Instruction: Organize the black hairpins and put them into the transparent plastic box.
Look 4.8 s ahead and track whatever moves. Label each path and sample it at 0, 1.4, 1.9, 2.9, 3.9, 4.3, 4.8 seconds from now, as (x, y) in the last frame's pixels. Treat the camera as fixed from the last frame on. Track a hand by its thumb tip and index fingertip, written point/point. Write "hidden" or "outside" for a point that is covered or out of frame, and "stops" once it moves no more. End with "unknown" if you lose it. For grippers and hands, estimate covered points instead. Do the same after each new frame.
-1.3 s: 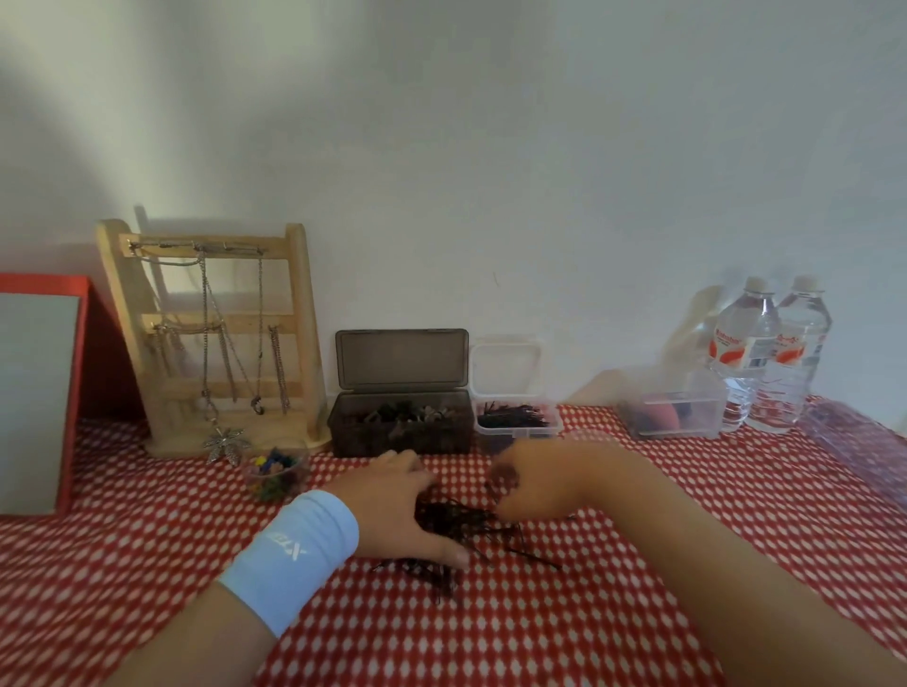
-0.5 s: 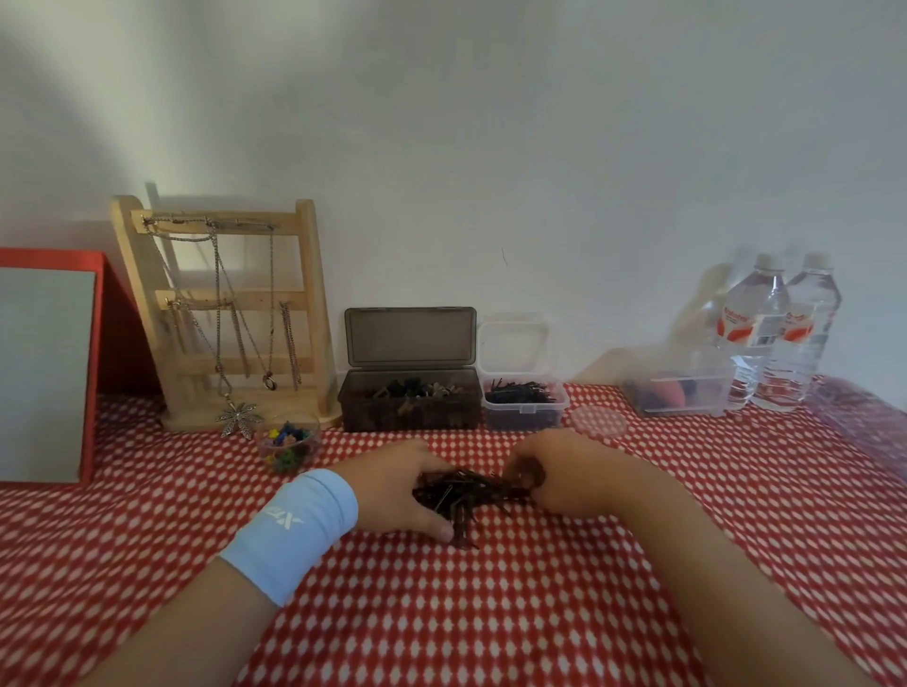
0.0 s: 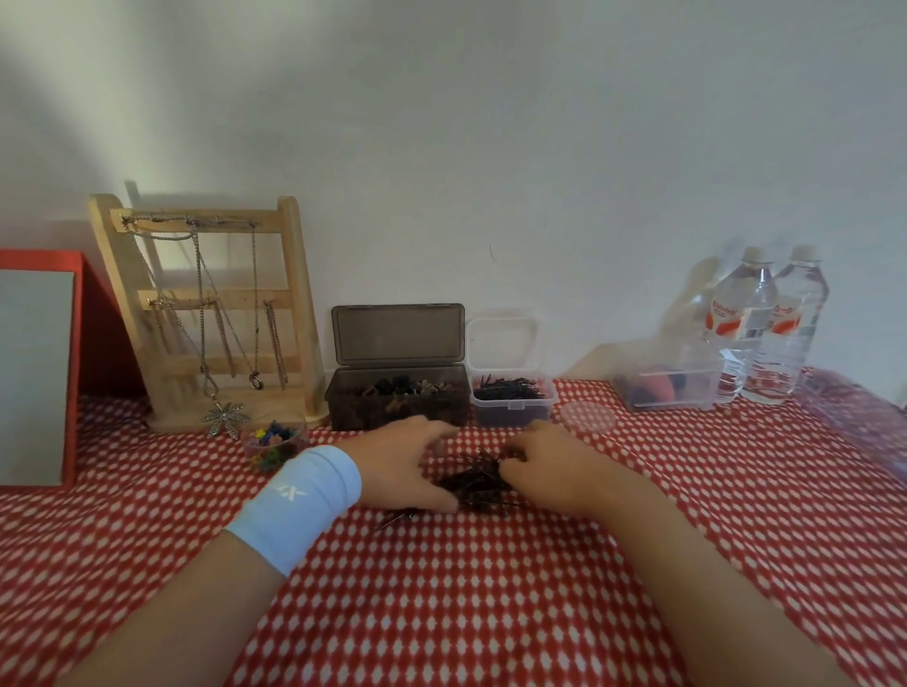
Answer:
bunch of black hairpins: (476, 486) (494, 478) (486, 467) (499, 478) (480, 474) (477, 475) (502, 434)
left hand: (465, 501)/(465, 427) (485, 485)/(486, 450) (483, 473)/(490, 438) (498, 476)/(499, 452) (476, 488)/(484, 470) (464, 487)/(459, 466) (453, 476)/(455, 462)
right hand: (498, 460)/(506, 472) (526, 482)/(493, 455) (480, 489)/(471, 456) (548, 493)/(528, 465) (486, 487)/(466, 445) (490, 466)/(476, 453) (512, 436)/(497, 440)

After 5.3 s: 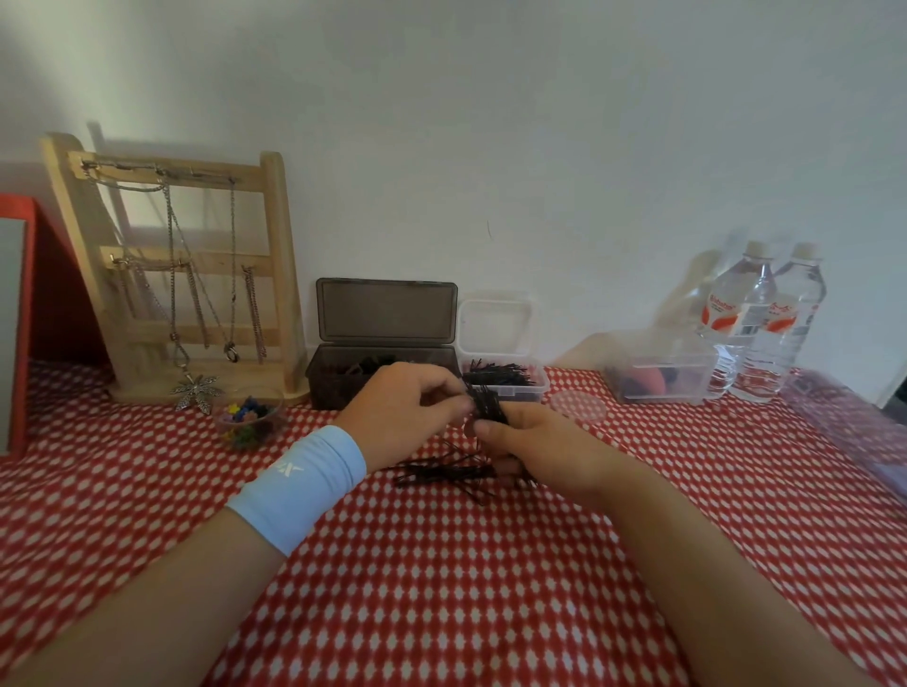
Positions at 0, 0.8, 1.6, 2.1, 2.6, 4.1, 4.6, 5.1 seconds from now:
bunch of black hairpins: (488, 408) (496, 425) (496, 428) (495, 432) (505, 467) (523, 397) (519, 382) (496, 331)
left hand: (470, 401)/(473, 406) (467, 377)/(500, 359) (457, 379)/(473, 367) (469, 384)/(497, 365) (488, 408)/(521, 391) (453, 374)/(470, 382) (498, 324)/(524, 326) (470, 308)/(487, 306)
right hand: (475, 422)/(480, 442) (470, 421)/(461, 432) (475, 426)/(469, 436) (470, 424)/(460, 432) (466, 434)/(465, 448) (500, 386)/(486, 395) (490, 377)/(482, 384) (492, 348)/(492, 349)

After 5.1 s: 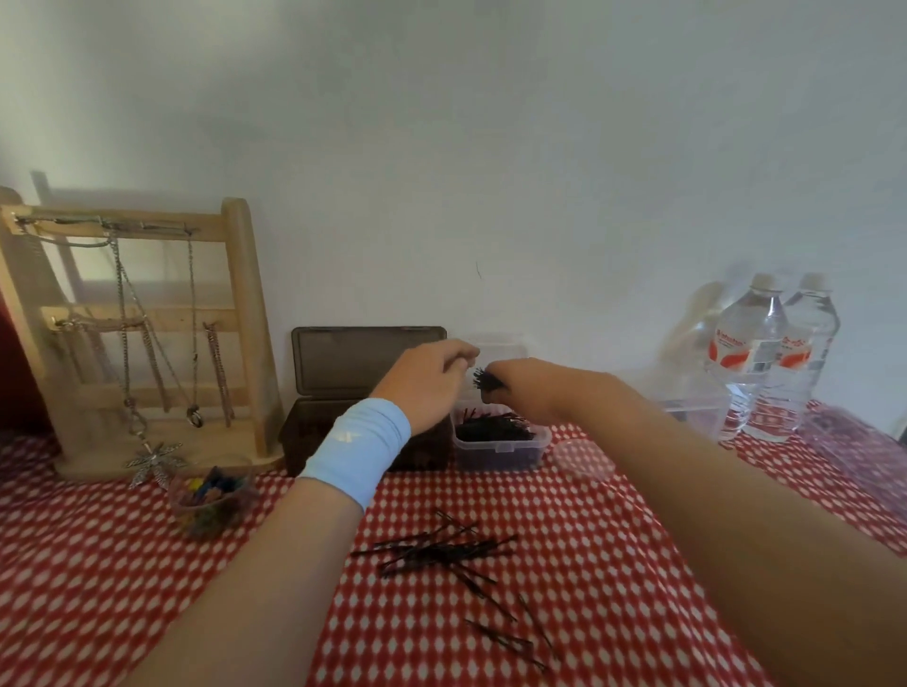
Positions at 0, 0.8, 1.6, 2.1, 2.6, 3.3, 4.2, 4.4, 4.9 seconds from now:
bunch of black hairpins: (490, 381) (504, 420) (504, 420) hidden hidden hidden hidden hidden hidden
single black hairpin: hidden hidden hidden (528, 387) (492, 375) (481, 366) (485, 371) (483, 369) (489, 381)
left hand: (461, 358)/(479, 353) (493, 410)/(497, 374) (475, 389)/(480, 361) (481, 417)/(477, 386) (471, 371)/(485, 369) (495, 394)/(488, 362) (475, 382)/(477, 369) (476, 378)/(478, 368) (487, 380)/(488, 376)
right hand: (487, 396)/(487, 396) (540, 389)/(515, 374) (533, 399)/(525, 398) (547, 373)/(541, 378) (505, 371)/(503, 374) (500, 357)/(496, 363) (505, 362)/(496, 369) (502, 364)/(498, 372) (495, 378)/(496, 390)

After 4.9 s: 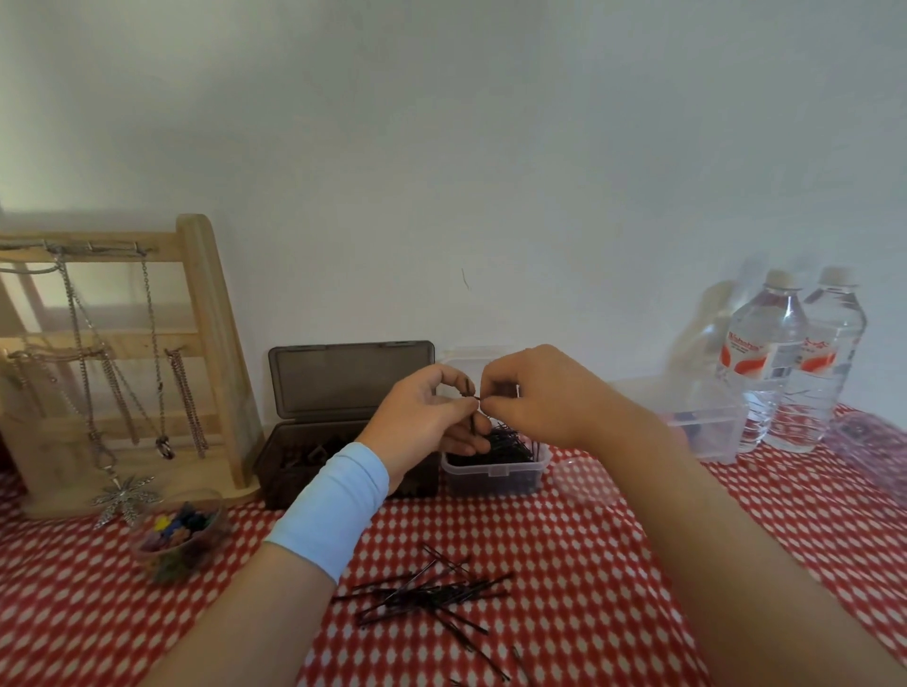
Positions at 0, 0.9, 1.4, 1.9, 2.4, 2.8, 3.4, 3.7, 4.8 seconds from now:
single black hairpin: (478, 401) (473, 368) (479, 398) (481, 396) (488, 422) hidden hidden hidden hidden
left hand: (476, 400)/(477, 395) (467, 377)/(477, 368) (485, 410)/(479, 403) (473, 398)/(478, 392) (485, 436)/(490, 438) (487, 436)/(488, 408) (466, 440)/(489, 417) (471, 412)/(491, 397) (470, 375)/(470, 363)
right hand: (485, 398)/(486, 411) (488, 373)/(477, 385) (491, 408)/(482, 408) (491, 392)/(481, 396) (496, 439)/(485, 438) (511, 400)/(496, 397) (489, 439)/(521, 439) (510, 443)/(516, 440) (489, 377)/(490, 390)

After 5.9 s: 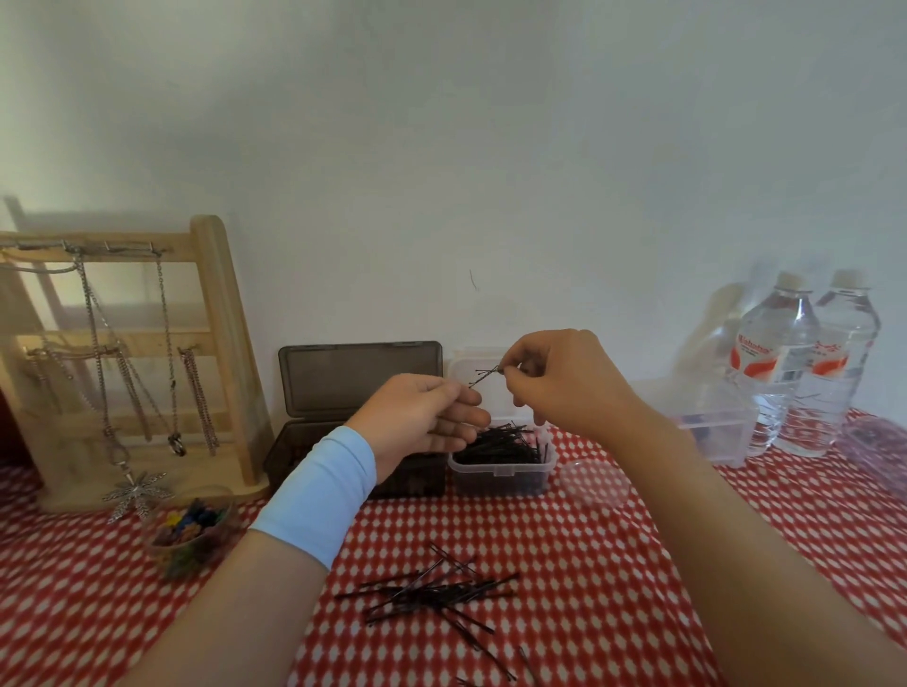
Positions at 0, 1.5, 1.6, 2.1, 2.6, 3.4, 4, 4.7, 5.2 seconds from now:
small bunch of black hairpins: (437, 593) (437, 593) (437, 593) (437, 593) (437, 593) (458, 597) (449, 590) (437, 591) (449, 575)
single black hairpin: (490, 371) (542, 302) (535, 313) hidden hidden hidden hidden hidden hidden
single black hairpin: (479, 380) (455, 364) (456, 364) hidden hidden hidden hidden hidden hidden
left hand: (462, 386)/(480, 405) (429, 377)/(437, 380) (426, 377)/(433, 380) (470, 410)/(483, 406) (481, 421)/(496, 392) (440, 587)/(467, 517) (403, 576)/(431, 549) (411, 602)/(420, 549) (452, 597)/(457, 560)
right hand: (512, 367)/(500, 373) (536, 332)/(532, 333) (548, 328)/(537, 334) (519, 410)/(510, 406) (519, 406)/(509, 400) outside/(505, 671) (462, 637)/(466, 555) (452, 617)/(442, 577) (466, 574)/(454, 556)

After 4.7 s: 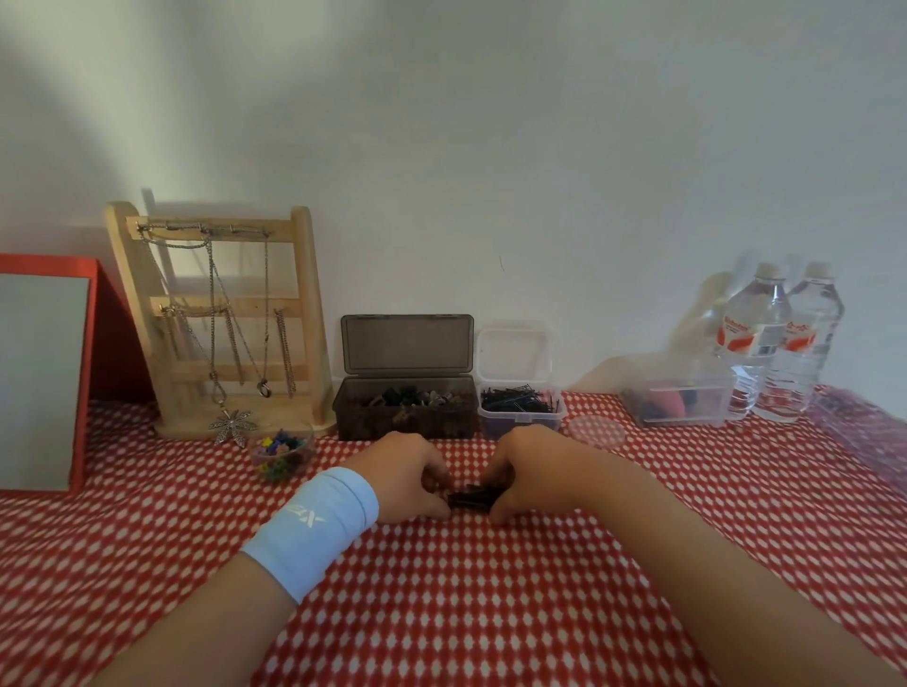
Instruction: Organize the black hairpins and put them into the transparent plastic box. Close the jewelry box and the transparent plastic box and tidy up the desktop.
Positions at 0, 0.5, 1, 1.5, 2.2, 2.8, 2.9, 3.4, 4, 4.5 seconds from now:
small bunch of black hairpins: (472, 499) (480, 490) (494, 470) (513, 370) (540, 402) (524, 400) (527, 397) hidden hidden hidden
left hand: (454, 502)/(458, 469) (484, 500)/(487, 479) (492, 473)/(494, 463) (517, 377)/(519, 362) (542, 414)/(539, 376) (521, 410)/(518, 375) (520, 408)/(514, 371) (468, 314)/(487, 301) (519, 415)/(516, 404) (524, 418)/(517, 396)
right hand: (485, 514)/(475, 491) (494, 489)/(483, 479) (512, 478)/(506, 471) (525, 376)/(521, 376) (549, 390)/(539, 388) (523, 388)/(516, 386) (531, 360)/(526, 363) (577, 340)/(540, 332) (522, 420)/(516, 389) (524, 430)/(508, 383)

